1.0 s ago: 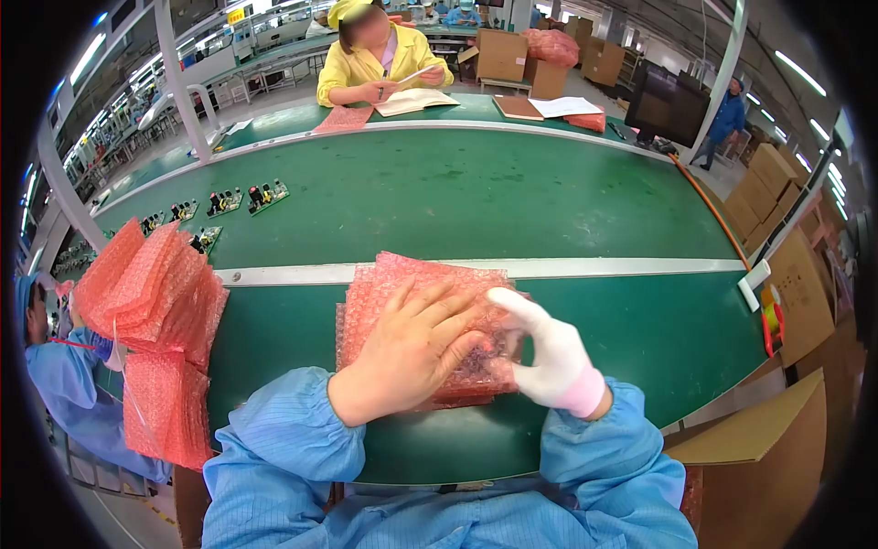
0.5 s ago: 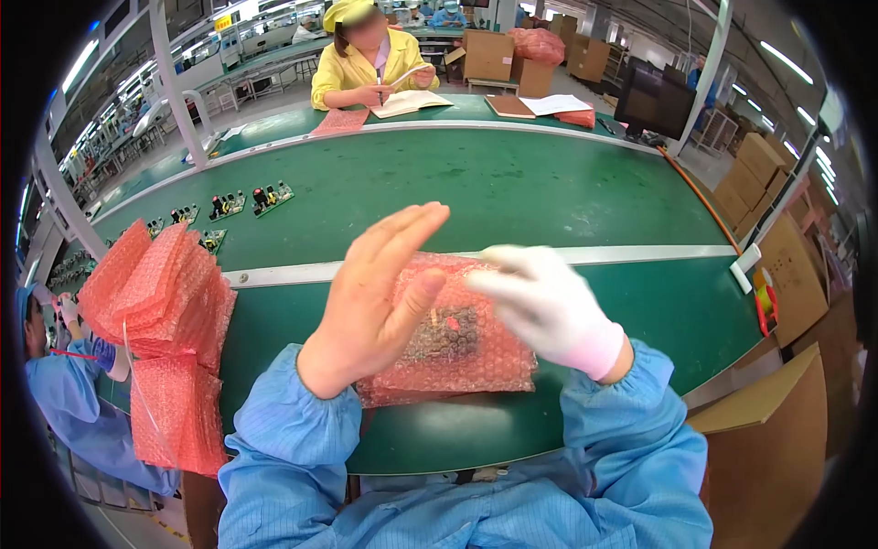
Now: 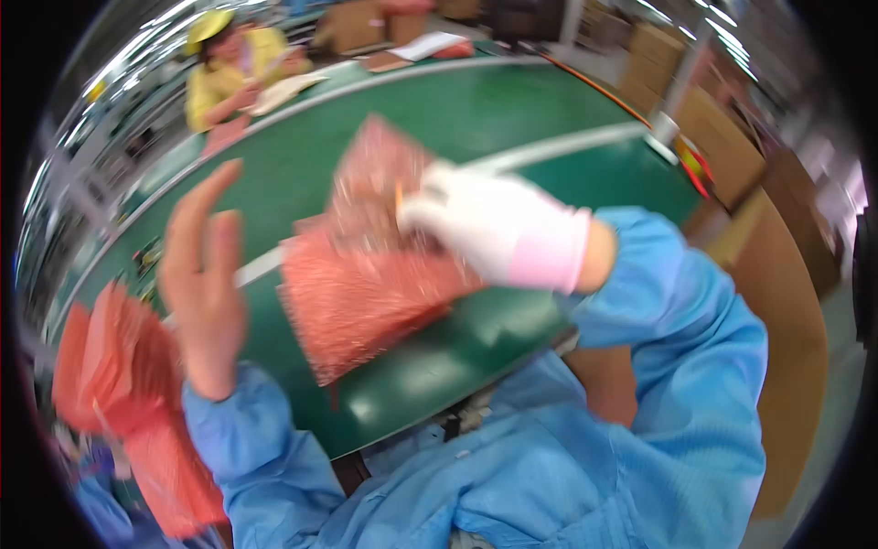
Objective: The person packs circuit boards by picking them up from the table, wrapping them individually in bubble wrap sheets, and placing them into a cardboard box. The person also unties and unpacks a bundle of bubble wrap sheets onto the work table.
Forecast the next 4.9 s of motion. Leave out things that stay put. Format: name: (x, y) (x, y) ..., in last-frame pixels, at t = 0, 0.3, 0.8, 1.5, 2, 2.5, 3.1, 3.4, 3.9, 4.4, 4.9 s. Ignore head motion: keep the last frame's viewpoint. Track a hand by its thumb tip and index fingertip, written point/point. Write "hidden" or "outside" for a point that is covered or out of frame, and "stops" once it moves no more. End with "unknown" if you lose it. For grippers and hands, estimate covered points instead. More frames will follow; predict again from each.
circuit board wrapped in pink bubble wrap: (380, 192) (781, 241) (721, 400) hidden hidden hidden hidden hidden hidden hidden hidden
green circuit board: (148, 255) (148, 255) (148, 255) (148, 255) (148, 255) (203, 236) (364, 203) (424, 344) (418, 180) (421, 205) (389, 232)
pink bubble wrap bag: (370, 292) (370, 292) (370, 292) (370, 292) (370, 292) (370, 292) (370, 292) (370, 292) (370, 292) (358, 253) (350, 239)
left hand: (223, 212)/(225, 171) (240, 190)/(250, 168) (182, 207)/(185, 211) (209, 270)/(206, 270) (195, 241)/(180, 237) (186, 227)/(177, 233) (286, 194)/(270, 159) (374, 328)/(384, 263) (345, 214)/(341, 202) (340, 222)/(333, 216) (364, 234)/(361, 218)
right hand: (441, 236)/(426, 225) (811, 238)/(822, 220) (719, 405)/(724, 404) (704, 395)/(713, 388) (577, 317)/(569, 301) (533, 320)/(520, 301) (495, 250)/(477, 234) (393, 310)/(344, 283) (440, 159)/(462, 137) (434, 183)/(459, 166) (392, 219)/(413, 201)

